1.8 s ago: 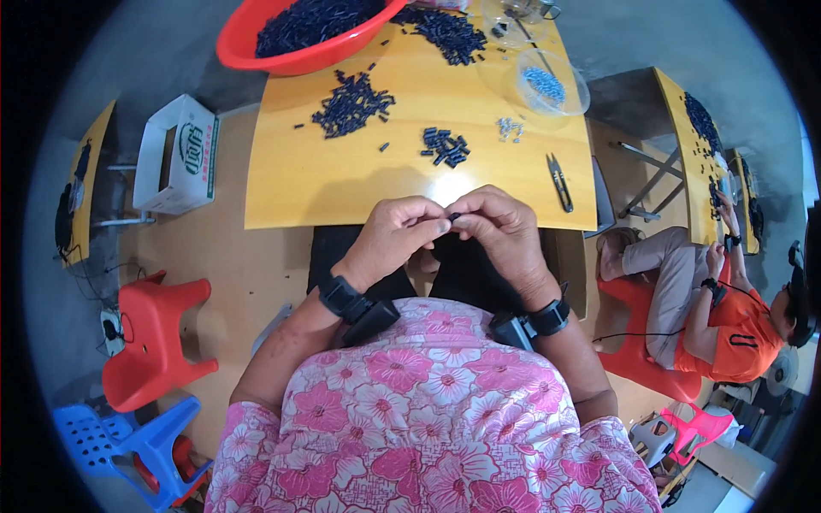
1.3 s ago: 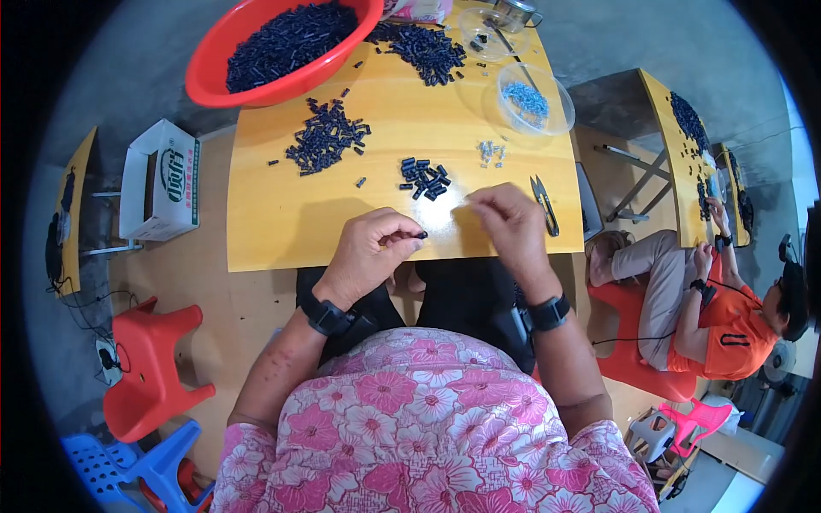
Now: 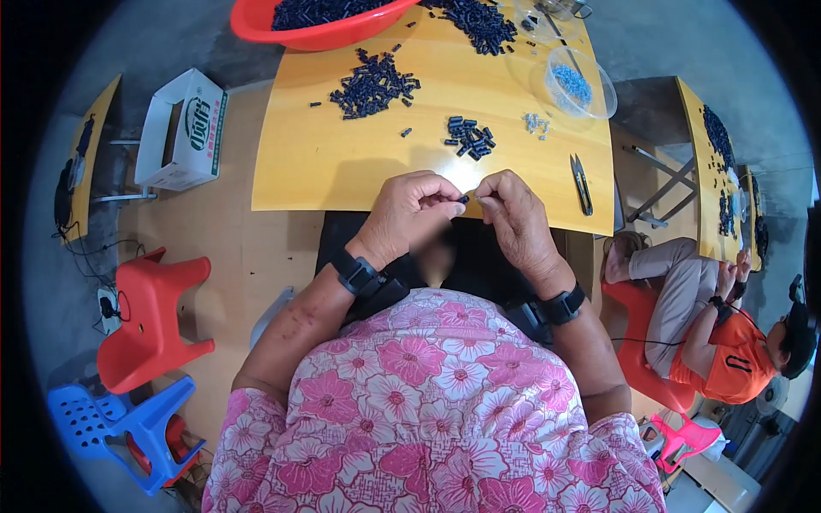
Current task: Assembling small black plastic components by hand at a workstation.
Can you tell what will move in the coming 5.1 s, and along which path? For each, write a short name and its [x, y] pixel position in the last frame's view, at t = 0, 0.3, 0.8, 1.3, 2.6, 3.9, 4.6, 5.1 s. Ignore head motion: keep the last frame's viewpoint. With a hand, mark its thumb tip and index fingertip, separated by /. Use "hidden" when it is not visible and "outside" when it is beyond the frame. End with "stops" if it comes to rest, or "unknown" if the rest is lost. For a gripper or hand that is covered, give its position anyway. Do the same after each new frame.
black plastic sleeve: [462, 200] [465, 207] [468, 215] [468, 218] [417, 179] [455, 220] stops
small black plastic cap: hidden hidden hidden hidden [410, 136] [465, 212] stops
left hand: [456, 208]/[454, 202] [458, 216]/[455, 209] [457, 221]/[456, 215] [454, 222]/[456, 213] [410, 187]/[407, 180] [447, 230]/[447, 222] stops
right hand: [484, 202]/[484, 191] [479, 207]/[479, 200] [482, 215]/[479, 212] [484, 218]/[470, 206] [432, 144]/[418, 129] [471, 215]/[458, 204] [472, 217]/[458, 208] [473, 219]/[458, 211]

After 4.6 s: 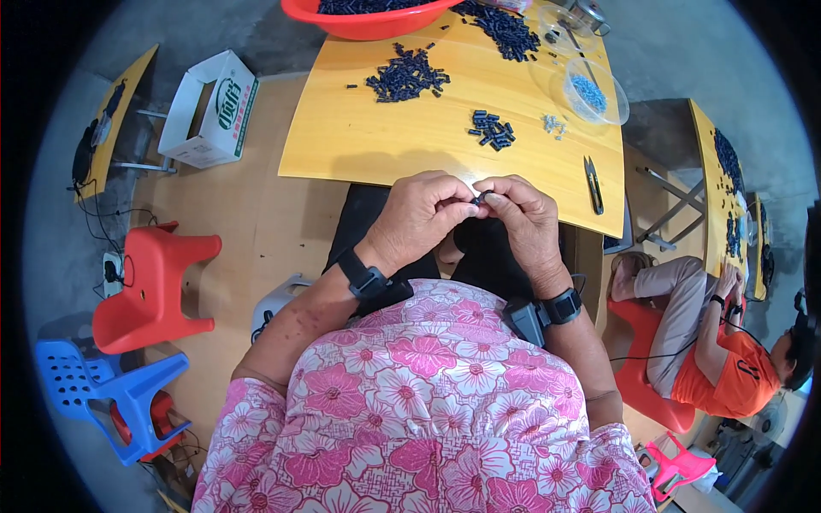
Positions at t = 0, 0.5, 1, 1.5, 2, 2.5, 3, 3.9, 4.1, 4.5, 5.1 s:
black plastic sleeve: [476, 201] [476, 201] [473, 200] [471, 196] [465, 190] [471, 186] [466, 189] [444, 168] [448, 173] hidden hidden
left hand: [468, 207]/[468, 203] [464, 207]/[465, 206] [465, 206]/[466, 205] [466, 203]/[468, 202] [460, 199]/[464, 198] [464, 191]/[466, 187] [455, 193]/[454, 188] [438, 173]/[437, 167] [440, 179]/[438, 171] [436, 169]/[432, 156] [436, 187]/[431, 169]
right hand: [489, 200]/[478, 189] [490, 202]/[477, 191] [487, 202]/[472, 189] [478, 200]/[468, 182] [472, 200]/[468, 182] [479, 190]/[473, 178] [475, 184]/[466, 182] [447, 148]/[447, 150] [439, 118]/[432, 118] [383, 145]/[387, 128] [377, 163]/[383, 149]

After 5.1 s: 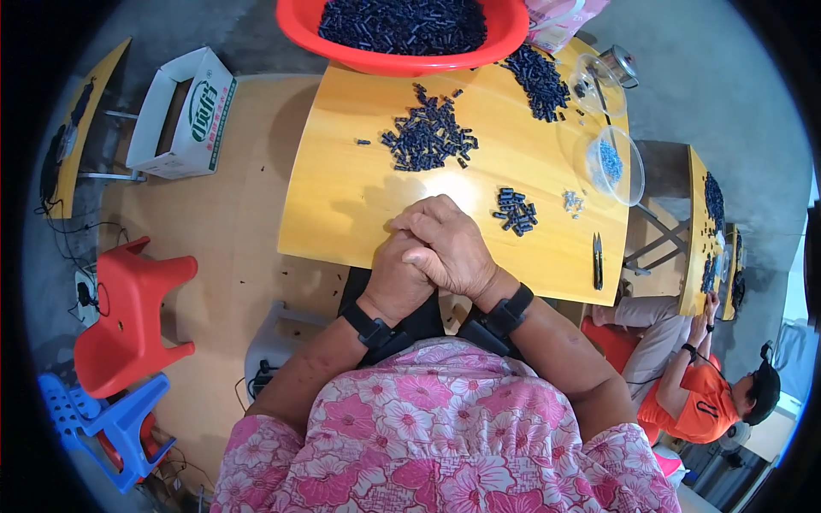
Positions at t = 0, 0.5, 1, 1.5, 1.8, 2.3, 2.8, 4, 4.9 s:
black plastic sleeve: hidden hidden hidden [460, 242] [481, 274] [519, 303] [623, 325] hidden hidden
left hand: [449, 262]/[445, 243] [449, 263]/[445, 249] [446, 257]/[443, 243] [453, 254]/[456, 243] [474, 288]/[479, 276] [498, 306]/[507, 301] [488, 299]/[494, 289] [347, 197]/[350, 185] [464, 244]/[475, 230]
right hand: [401, 259]/[398, 222] [402, 269]/[396, 221] [406, 257]/[395, 219] [469, 261]/[464, 230] [474, 296]/[481, 271] [510, 314]/[523, 292] [609, 332]/[621, 315] [526, 248]/[524, 245] [517, 236]/[521, 227]

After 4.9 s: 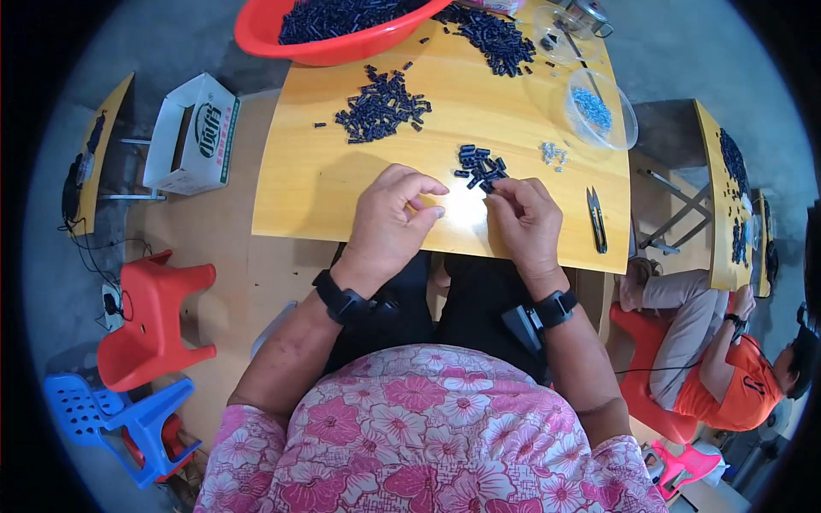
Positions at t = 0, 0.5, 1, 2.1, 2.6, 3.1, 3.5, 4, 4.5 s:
black plastic sleeve: [486, 187] [479, 187] [478, 192] [475, 222] [471, 218] stops
left hand: [431, 209]/[438, 192] [437, 219]/[444, 208] [450, 212]/[458, 189] [467, 227]/[469, 221] [467, 226]/[468, 220] [459, 230]/[462, 224] stops
right hand: [497, 200]/[498, 189] [491, 193]/[490, 188] [488, 199]/[489, 192] [486, 225]/[482, 223] [520, 204]/[520, 197] [568, 177]/[566, 175] stops

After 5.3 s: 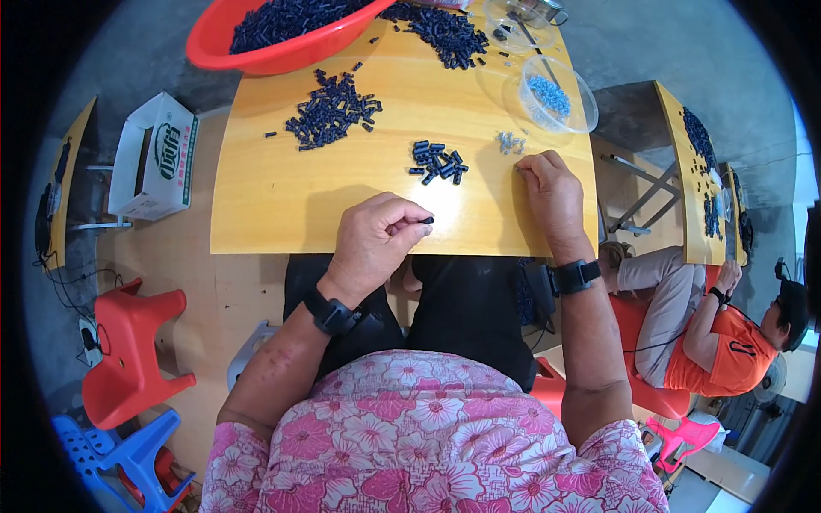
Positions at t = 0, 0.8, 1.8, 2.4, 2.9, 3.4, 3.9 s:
black plastic sleeve: [427, 221] [431, 211] [428, 209] [428, 207] [410, 218] [413, 221] [415, 224]
left hand: [422, 228]/[423, 220] [426, 220]/[424, 212] [427, 216]/[428, 210] [421, 215]/[424, 209] [402, 224]/[401, 217] [405, 229]/[402, 225] [408, 231]/[402, 225]
right hand: [527, 169]/[527, 168] [455, 208]/[454, 195] [448, 218]/[436, 207] [447, 217]/[432, 205] [482, 190]/[475, 183] [438, 145]/[430, 140] [382, 126]/[389, 130]

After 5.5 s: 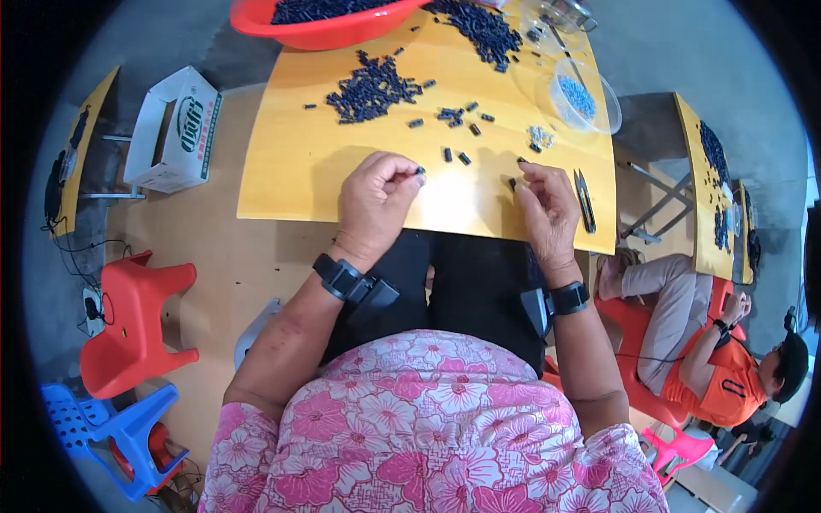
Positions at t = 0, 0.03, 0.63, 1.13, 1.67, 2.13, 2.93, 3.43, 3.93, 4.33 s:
black plastic sleeve: [419, 171] [417, 172] [414, 175] [429, 173] [445, 170] [450, 173] [419, 183] stops
bunch of black plastic sleeves: [455, 117] [455, 117] [455, 117] [455, 117] [455, 117] [445, 112] [446, 166] stops
left hand: [417, 180]/[413, 177] [416, 180]/[412, 176] [415, 184]/[412, 179] [440, 178]/[434, 170] [442, 178]/[436, 170] [445, 178]/[443, 170] [417, 190]/[411, 181] stops
right hand: [528, 189]/[530, 174] [529, 191]/[530, 176] [530, 194]/[531, 175] [498, 133]/[491, 114] [441, 101]/[426, 83] [467, 140]/[456, 119] [436, 131]/[426, 117] [435, 112]/[433, 111] [431, 112]/[430, 111] [430, 118]/[432, 114]

